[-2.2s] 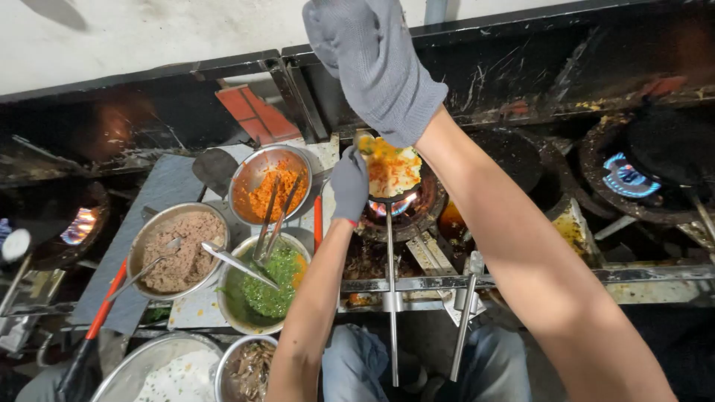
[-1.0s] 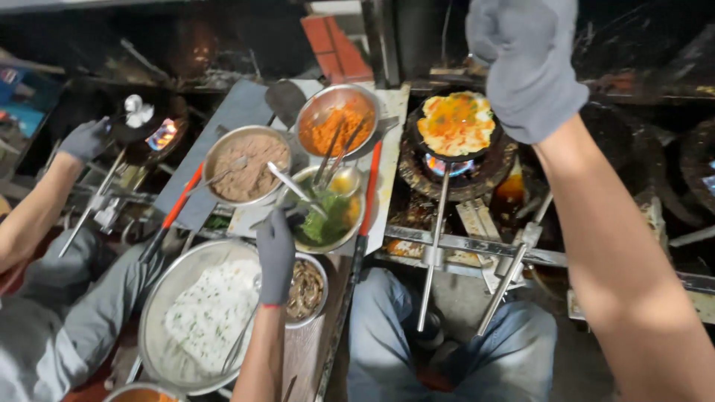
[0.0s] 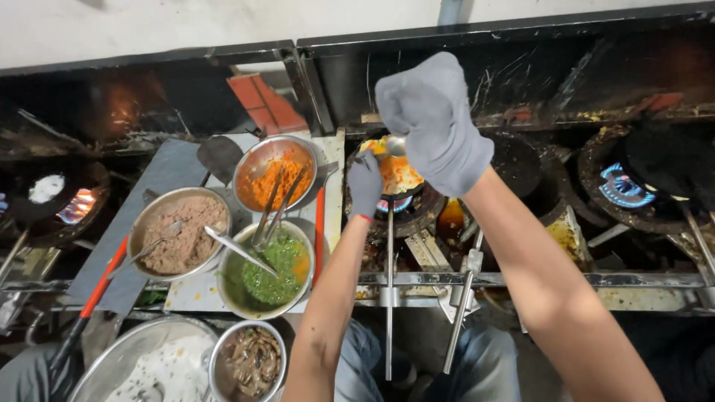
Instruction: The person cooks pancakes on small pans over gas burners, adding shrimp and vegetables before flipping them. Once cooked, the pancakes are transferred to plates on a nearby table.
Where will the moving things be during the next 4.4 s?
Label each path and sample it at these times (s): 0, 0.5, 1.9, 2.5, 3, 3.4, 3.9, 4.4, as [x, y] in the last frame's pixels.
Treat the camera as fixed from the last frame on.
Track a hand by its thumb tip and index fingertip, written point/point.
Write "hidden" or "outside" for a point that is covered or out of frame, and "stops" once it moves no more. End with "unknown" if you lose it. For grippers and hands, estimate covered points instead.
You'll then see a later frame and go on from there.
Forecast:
small steel ladle with flat handle: [385, 151] [358, 143] [393, 139] [383, 155] [374, 170] [362, 175] [380, 152] [360, 162]
left hand: [368, 153]/[371, 156] [345, 152]/[343, 152] [386, 145]/[382, 145] [383, 175]/[383, 173] [363, 181]/[364, 177] [352, 188]/[354, 183] [370, 155]/[372, 158] [359, 181]/[356, 170]
right hand: [393, 85]/[411, 129] [391, 106]/[411, 135] [412, 75]/[429, 114] [364, 95]/[380, 128] [374, 87]/[392, 132] [381, 100]/[393, 132] [395, 110]/[397, 117] [389, 115]/[393, 128]

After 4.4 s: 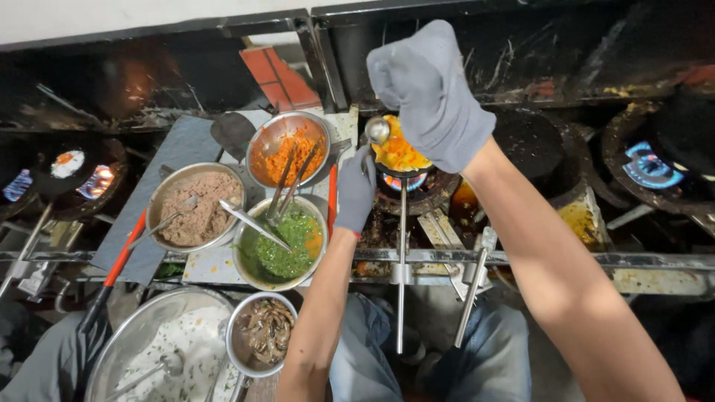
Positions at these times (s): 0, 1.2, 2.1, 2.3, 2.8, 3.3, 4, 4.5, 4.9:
small steel ladle with flat handle: [373, 137] [279, 290] stops
round black pan lid with long steel handle: hidden [410, 148] [410, 164] stops
left hand: [371, 157]/[368, 146] [348, 328]/[351, 327] [410, 363]/[407, 365] [411, 362]/[415, 363] [412, 363]/[421, 369] [413, 361]/[423, 370] [413, 360]/[422, 364] stops
right hand: [408, 83]/[411, 97] [394, 331]/[400, 331] [416, 343]/[406, 316] [414, 330]/[419, 309] [403, 336]/[399, 334] [403, 333]/[400, 328] [406, 336]/[402, 333] stops

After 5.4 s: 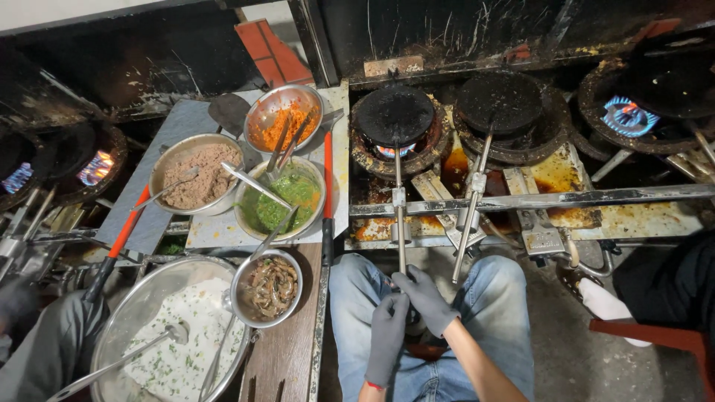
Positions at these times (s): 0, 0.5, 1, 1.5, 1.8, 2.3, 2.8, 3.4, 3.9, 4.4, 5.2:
round black pan lid with long steel handle: [394, 116] [394, 116] [394, 116] [394, 116] [394, 116] [394, 116] [394, 116] [394, 116] [386, 101] [384, 91] [377, 104]
orange-handled spatula: [328, 181] [328, 181] [343, 189] [347, 227] [346, 232] [343, 233] [361, 227] [368, 220] [373, 187] [346, 169] [331, 192]
long metal tongs: [265, 391] [265, 391] [265, 391] [265, 391] [265, 391] [265, 391] [265, 391] [265, 391] [265, 391] [265, 391] [329, 350]
left hand: [404, 297]/[410, 301] [343, 247]/[324, 235] [346, 252]/[339, 242] [347, 313]/[339, 296] [345, 318]/[339, 304] [336, 317]/[321, 295] [349, 292]/[335, 273] [352, 286]/[345, 270] [367, 245]/[355, 230] [349, 218]/[336, 207] [316, 400]/[314, 381]
right hand: [397, 276]/[397, 270] [391, 268]/[393, 268] [390, 267]/[393, 273] [394, 263]/[403, 264] [389, 263]/[397, 265] [389, 265]/[397, 267] [386, 269]/[392, 271] [376, 284]/[389, 285] [374, 243]/[371, 245] [378, 178]/[373, 177] [380, 217]/[386, 224]

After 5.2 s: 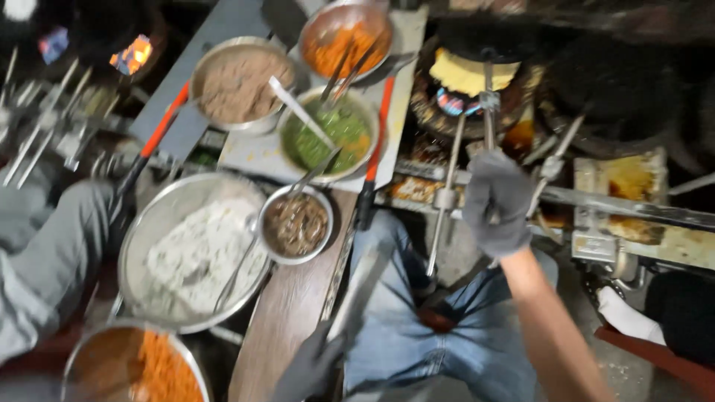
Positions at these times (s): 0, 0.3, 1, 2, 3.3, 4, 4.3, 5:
round black pan lid with long steel handle: [483, 39] [523, 4] [522, 2] hidden hidden hidden hidden hidden
yellow pancake with orange topping: [471, 73] [471, 73] [487, 48] outside outside stops
long metal tongs: [354, 296] [435, 145] [445, 101] outside [259, 372] [274, 341] stops
long steel batter ladle: [238, 266] [238, 266] [238, 266] [238, 266] [238, 266] [237, 269] [223, 254] [210, 320]
left hand: [337, 341]/[336, 322] [432, 170]/[436, 166] [441, 120]/[436, 106] outside outside [212, 306]/[206, 304] [197, 268]/[199, 263] [163, 365]/[186, 348]
right hand: [473, 184]/[472, 192] outside/[592, 41] [573, 26]/[585, 43] [281, 395]/[278, 398] [296, 384]/[294, 386] [352, 314]/[347, 308] [365, 314]/[358, 306] [403, 262]/[399, 258]

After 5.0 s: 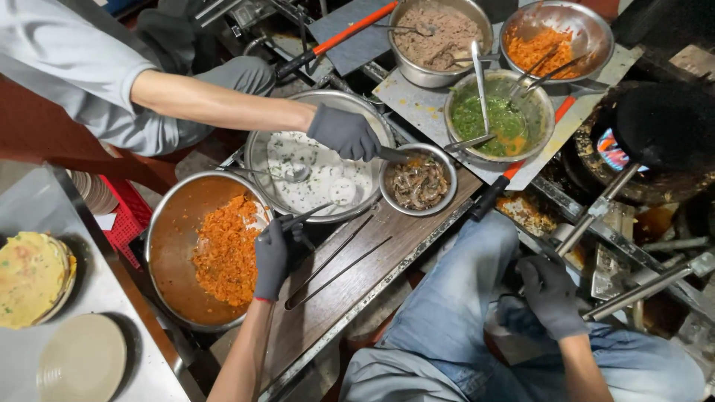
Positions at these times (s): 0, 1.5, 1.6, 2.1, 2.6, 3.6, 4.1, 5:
long steel batter ladle: [312, 212] outside outside outside outside [421, 183] stops
short dark metal tongs: [541, 74] [541, 74] [541, 74] [541, 74] [541, 74] [541, 74] [572, 51] [576, 23]
left hand: [277, 221]/[296, 220] [692, 113]/[694, 112] [704, 116]/[707, 111] [713, 139]/outside [698, 109]/[701, 106] [352, 177]/[351, 172] [542, 71]/[539, 73] [566, 36]/[564, 24]
right hand: [527, 265]/[522, 260] outside outside outside outside unknown

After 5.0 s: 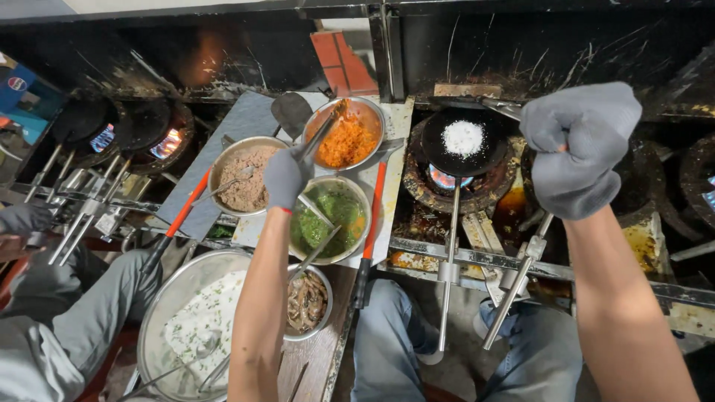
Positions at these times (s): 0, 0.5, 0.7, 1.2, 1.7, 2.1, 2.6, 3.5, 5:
round black pan lid with long steel handle: [480, 104] [488, 102] [492, 94] [488, 76] [482, 77] [484, 74] [480, 79] [459, 160] [451, 149]
short dark metal tongs: [316, 141] [324, 164] [334, 152] [429, 150] [445, 151] [446, 150] [442, 150] [334, 164] [334, 164]
clump of orange minced shrimp: hidden hidden [357, 119] [452, 126] [456, 129] [458, 126] [458, 131] hidden hidden
left hand: [312, 155]/[307, 146] [316, 183]/[313, 171] [323, 175]/[317, 163] [412, 171]/[410, 161] [427, 180]/[422, 164] [431, 180]/[423, 158] [428, 175]/[425, 168] [421, 297]/[424, 287] [440, 289]/[426, 269]
right hand: [582, 138]/[579, 153] [625, 118]/[595, 128] [638, 85]/[599, 113] outside/[560, 45] outside/[551, 60] outside/[550, 64] outside/[541, 75] [430, 357]/[434, 350] [428, 280]/[451, 272]

